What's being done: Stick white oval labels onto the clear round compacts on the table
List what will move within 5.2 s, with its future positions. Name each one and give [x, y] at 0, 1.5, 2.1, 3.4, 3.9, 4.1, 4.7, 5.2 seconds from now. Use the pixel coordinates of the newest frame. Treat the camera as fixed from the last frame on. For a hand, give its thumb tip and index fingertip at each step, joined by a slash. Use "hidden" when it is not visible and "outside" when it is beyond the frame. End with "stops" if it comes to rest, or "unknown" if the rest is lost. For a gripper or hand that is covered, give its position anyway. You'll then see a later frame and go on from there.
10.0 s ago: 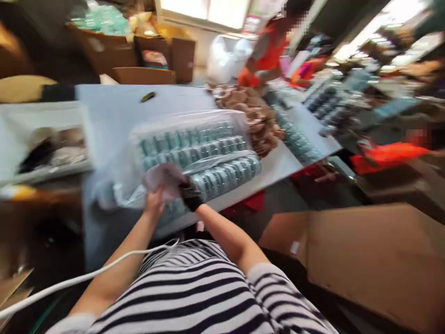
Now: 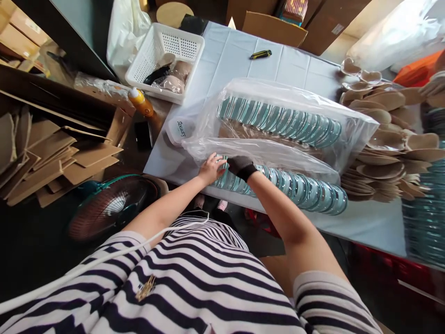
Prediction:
left hand: [224, 169]/[227, 162] [244, 184]/[252, 172] [246, 185]/[251, 171] [259, 189]/[263, 172] [259, 189]/[264, 173] [270, 194]/[276, 176] [270, 195]/[277, 177] [283, 202]/[292, 186]
right hand: [228, 168]/[228, 167] [259, 174]/[258, 174] [253, 169]/[255, 164] [266, 170]/[265, 169] [261, 201]/[257, 199] [283, 180]/[281, 177] [270, 204]/[268, 202] [295, 181]/[294, 180]

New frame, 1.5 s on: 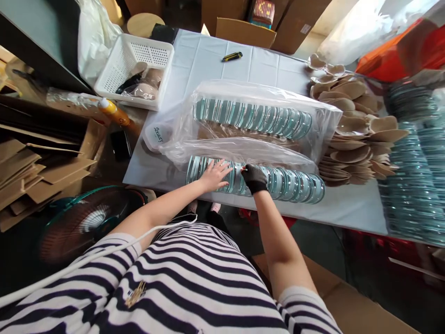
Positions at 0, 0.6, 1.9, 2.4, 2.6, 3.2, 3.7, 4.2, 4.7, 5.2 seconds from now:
left hand: [225, 184]/[232, 170] [228, 184]/[232, 170] [241, 187]/[244, 170] [240, 186]/[244, 170] [252, 190]/[256, 172] [252, 191]/[257, 173] [265, 196]/[272, 180] [263, 196]/[267, 181] [262, 195]/[266, 181] [279, 194]/[280, 179]
right hand: [239, 172]/[239, 172] [234, 167]/[236, 163] [246, 167]/[245, 166] [245, 198]/[242, 197] [263, 175]/[262, 172] [255, 200]/[253, 198] [275, 175]/[274, 174] [268, 174]/[267, 171] [265, 205]/[261, 204] [281, 176]/[279, 175]

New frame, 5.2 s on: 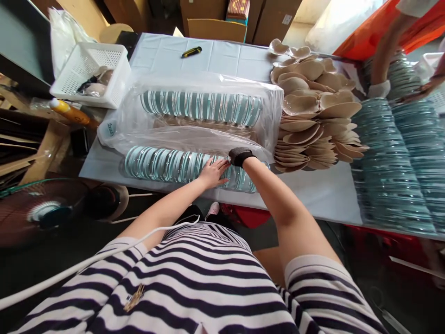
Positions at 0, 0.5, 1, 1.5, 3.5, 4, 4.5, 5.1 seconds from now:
stack of white oval labels: [109, 131] [109, 131] [109, 131] [109, 131] hidden [94, 116] [194, 153] [262, 153]
white oval label: hidden hidden hidden hidden hidden hidden [206, 156] [269, 211]
left hand: [227, 179]/[230, 164] [226, 180]/[229, 165] [239, 183]/[242, 167] [237, 183]/[242, 168] unknown
right hand: [231, 161]/[232, 160] [229, 195]/[229, 195] [244, 163]/[244, 160] [241, 197]/[239, 197] [162, 183]/[165, 188] [141, 149]/[161, 141] [210, 164]/[213, 154] [278, 225]/[277, 223]

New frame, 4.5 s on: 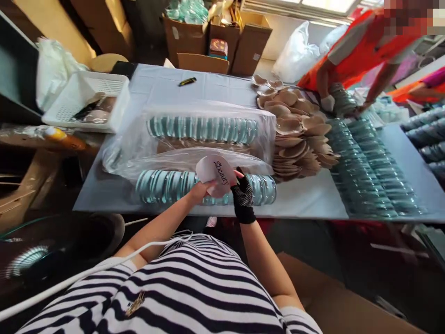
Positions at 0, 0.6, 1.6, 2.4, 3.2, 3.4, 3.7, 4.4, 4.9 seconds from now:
stack of white oval labels: [212, 173] [271, 167] [269, 172] [267, 168] [260, 169] [259, 169] [261, 168] [237, 165] [240, 165]
white oval label: [223, 175] [278, 219] hidden hidden hidden hidden hidden hidden hidden
white oval label: hidden hidden hidden [292, 195] [257, 194] hidden hidden hidden hidden
white oval label: hidden hidden hidden hidden hidden hidden hidden [250, 217] [245, 194]
left hand: [216, 180]/[217, 177] [265, 170]/[264, 166] [264, 174]/[264, 171] [262, 173]/[263, 170] [256, 173]/[257, 167] [255, 173]/[256, 168] [258, 174]/[259, 170] [238, 168]/[239, 165] [239, 169]/[239, 165]
right hand: [229, 182]/[229, 172] [290, 231]/[287, 229] [263, 197]/[256, 197] [294, 207]/[290, 205] [256, 201]/[252, 201] [251, 203]/[247, 203] [269, 187]/[266, 186] [257, 222]/[257, 219] [246, 202]/[246, 204]

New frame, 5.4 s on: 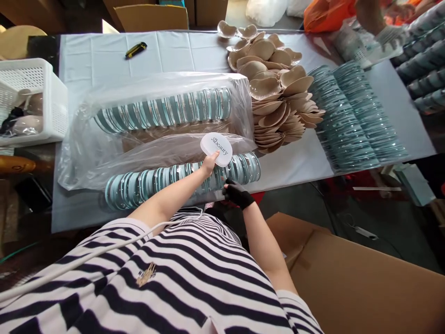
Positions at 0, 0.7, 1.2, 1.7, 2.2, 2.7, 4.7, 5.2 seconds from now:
stack of white oval labels: [216, 148] [206, 149] [206, 151] [208, 150] [206, 150] [199, 154] [194, 154] [187, 154]
white oval label: hidden [240, 163] [218, 181] [220, 176] hidden hidden hidden hidden
left hand: [219, 151]/[220, 147] [208, 153]/[209, 148] [208, 152]/[208, 147] [209, 154]/[210, 149] [208, 153]/[209, 150] [204, 161]/[206, 159] [195, 156]/[197, 152] [192, 161]/[196, 160]
right hand: [226, 184]/[222, 184] [245, 174]/[248, 170] [221, 187]/[224, 187] [218, 185]/[219, 185] [211, 182]/[210, 186] [211, 164]/[212, 158] [200, 190]/[197, 191] [194, 166]/[197, 158]

